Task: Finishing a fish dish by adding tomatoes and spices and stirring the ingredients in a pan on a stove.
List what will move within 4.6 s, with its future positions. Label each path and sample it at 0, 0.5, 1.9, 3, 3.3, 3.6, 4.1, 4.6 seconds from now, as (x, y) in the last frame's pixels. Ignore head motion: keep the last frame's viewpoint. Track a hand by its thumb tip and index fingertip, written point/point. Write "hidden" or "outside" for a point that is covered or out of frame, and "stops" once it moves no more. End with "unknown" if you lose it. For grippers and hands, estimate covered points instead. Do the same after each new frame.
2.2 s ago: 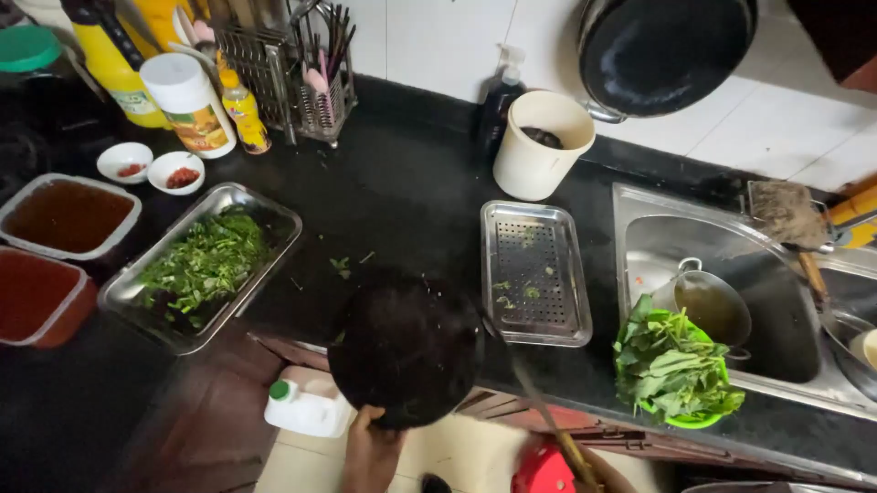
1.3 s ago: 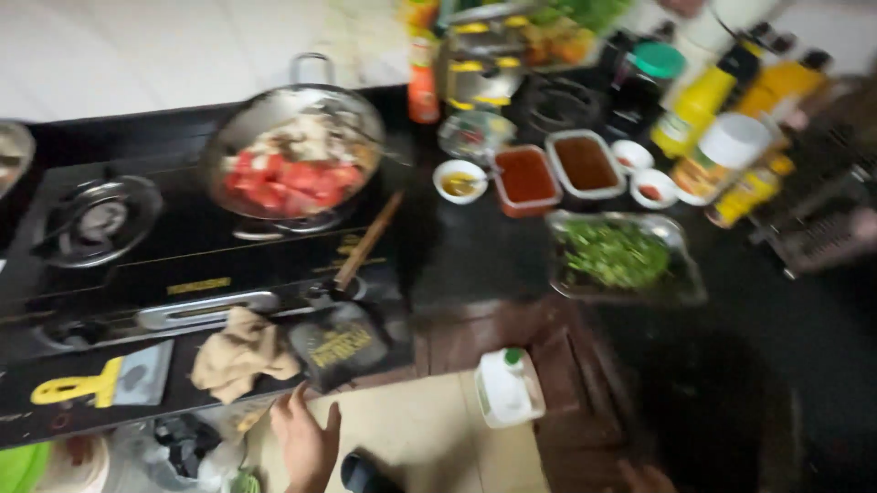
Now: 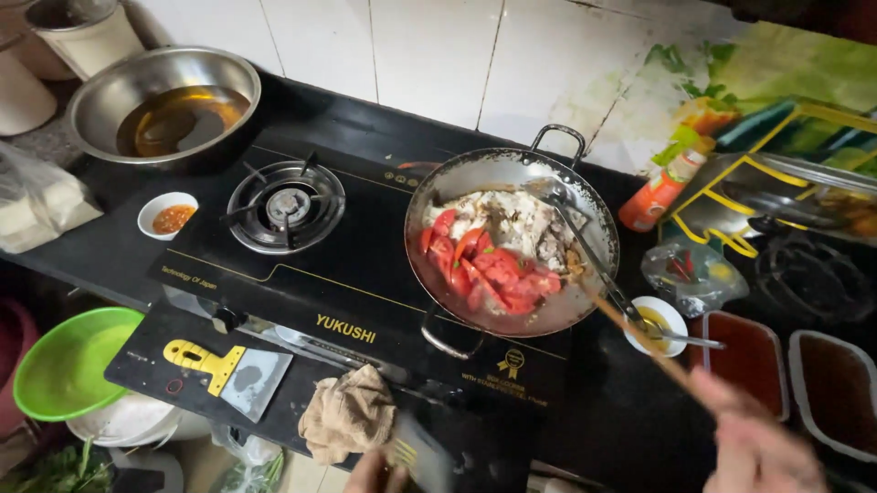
pair of wooden chopsticks: (652, 351) (522, 310) (515, 321) (502, 311) (511, 318) (572, 303) (522, 321) (526, 323)
grey pot holder with yellow print: (418, 453) (432, 358) (454, 350) (462, 352) stops
left hand: (405, 467)/(404, 446) (416, 361)/(430, 339) (446, 344)/(440, 338) (450, 351)/(446, 339) stops
right hand: (725, 410)/(699, 389) (531, 312)/(512, 305) (512, 326)/(492, 328) (502, 343)/(476, 342) (520, 328)/(500, 330) (561, 311)/(546, 304) (524, 338)/(504, 338) (521, 334)/(497, 323)

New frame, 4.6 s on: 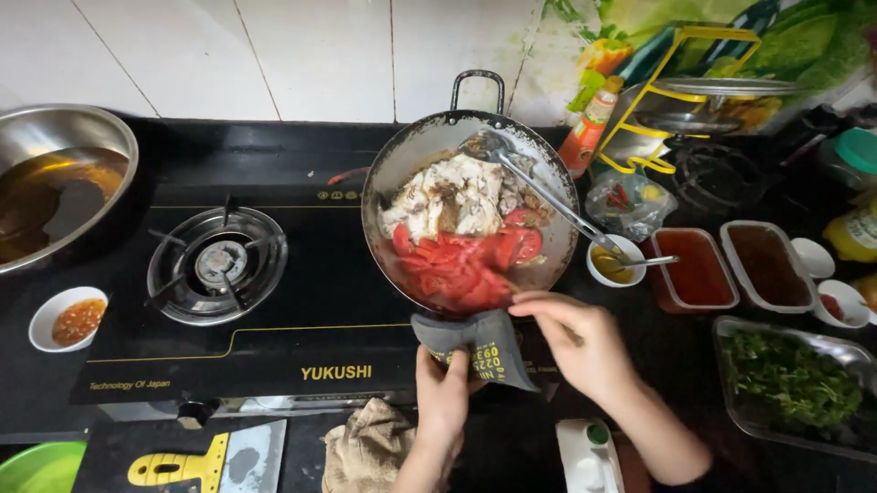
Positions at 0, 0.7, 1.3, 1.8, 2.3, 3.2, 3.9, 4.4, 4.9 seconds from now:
pair of wooden chopsticks: (528, 300) (545, 296) (528, 289) (524, 307) (575, 276) (605, 254) (608, 238) (649, 433) (803, 450)
right hand: (538, 316)/(512, 314) (562, 306)/(537, 302) (544, 299)/(527, 292) (536, 317)/(515, 312) (581, 282)/(562, 266) (626, 252)/(612, 244) (645, 235)/(636, 227) (731, 312)/(737, 290) (792, 377)/(792, 361)

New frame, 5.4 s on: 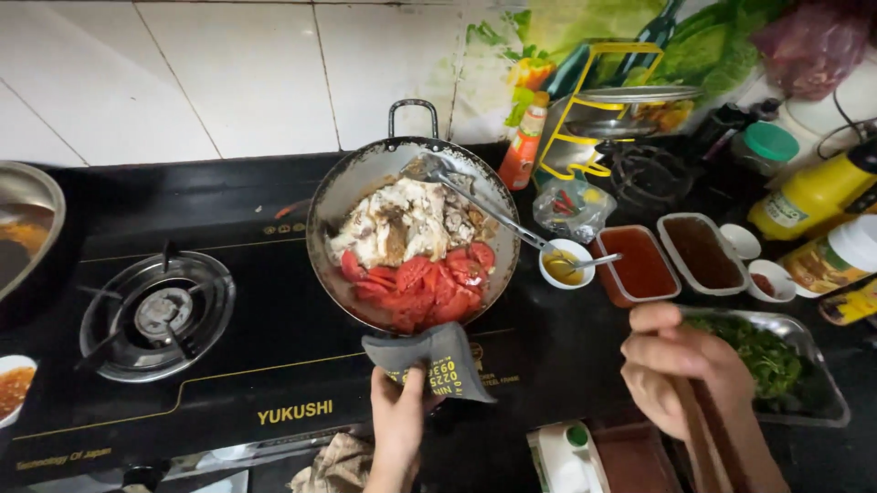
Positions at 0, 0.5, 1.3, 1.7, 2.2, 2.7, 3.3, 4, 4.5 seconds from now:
pair of wooden chopsticks: (710, 435) (565, 287) (521, 286) (456, 298) (449, 292) (482, 291) (499, 272) (482, 286) (465, 304)
right hand: (667, 331)/(673, 325) (589, 282)/(575, 272) (532, 278)/(515, 267) (478, 284)/(464, 280) (465, 287)/(449, 279) (488, 286)/(473, 284) (503, 264)/(492, 254) (483, 281)/(468, 268) (475, 298)/(459, 285)

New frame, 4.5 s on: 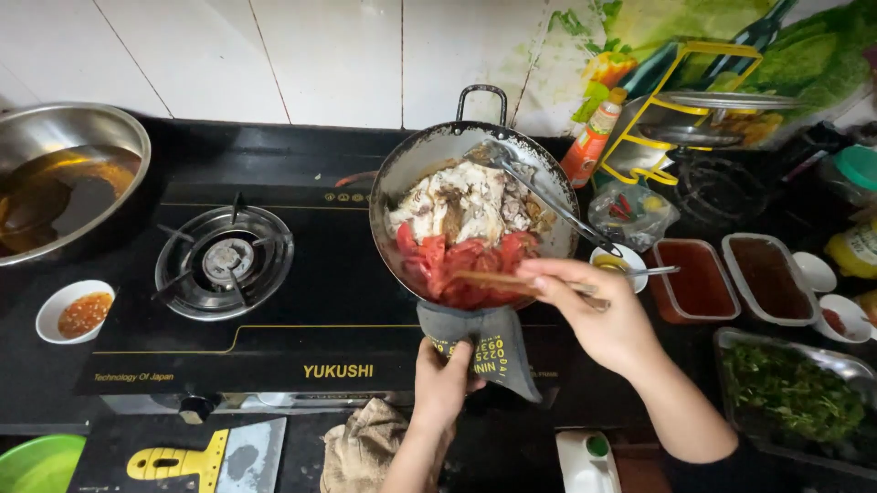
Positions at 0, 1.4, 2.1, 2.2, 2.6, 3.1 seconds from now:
pair of wooden chopsticks: (528, 286) (564, 268) (584, 269) (568, 267) (574, 277) (581, 262)
right hand: (540, 282)/(523, 267) (576, 262)/(556, 251) (594, 252)/(579, 244) (576, 260)/(562, 250) (575, 269)/(560, 257) (594, 258)/(576, 248)

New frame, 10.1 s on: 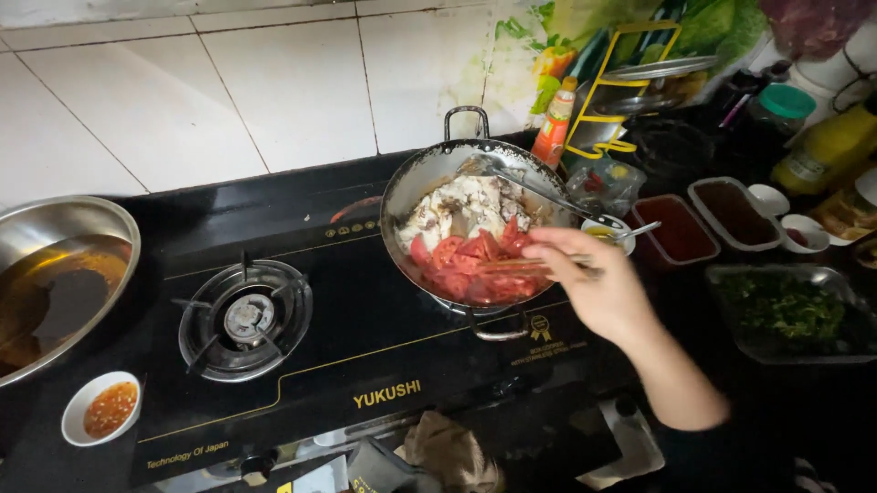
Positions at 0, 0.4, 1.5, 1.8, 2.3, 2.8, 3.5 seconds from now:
pair of wooden chopsticks: (532, 266) (521, 267) (531, 278) (518, 249) (502, 249) (488, 249) (512, 267)
grey pot holder with yellow print: hidden (431, 460) (505, 327) (501, 329) stops
right hand: (537, 255)/(522, 234) (525, 266)/(511, 250) (544, 273)/(531, 259) (533, 254)/(517, 242) (511, 252)/(495, 242) (497, 247)/(477, 239) (510, 268)/(494, 259)

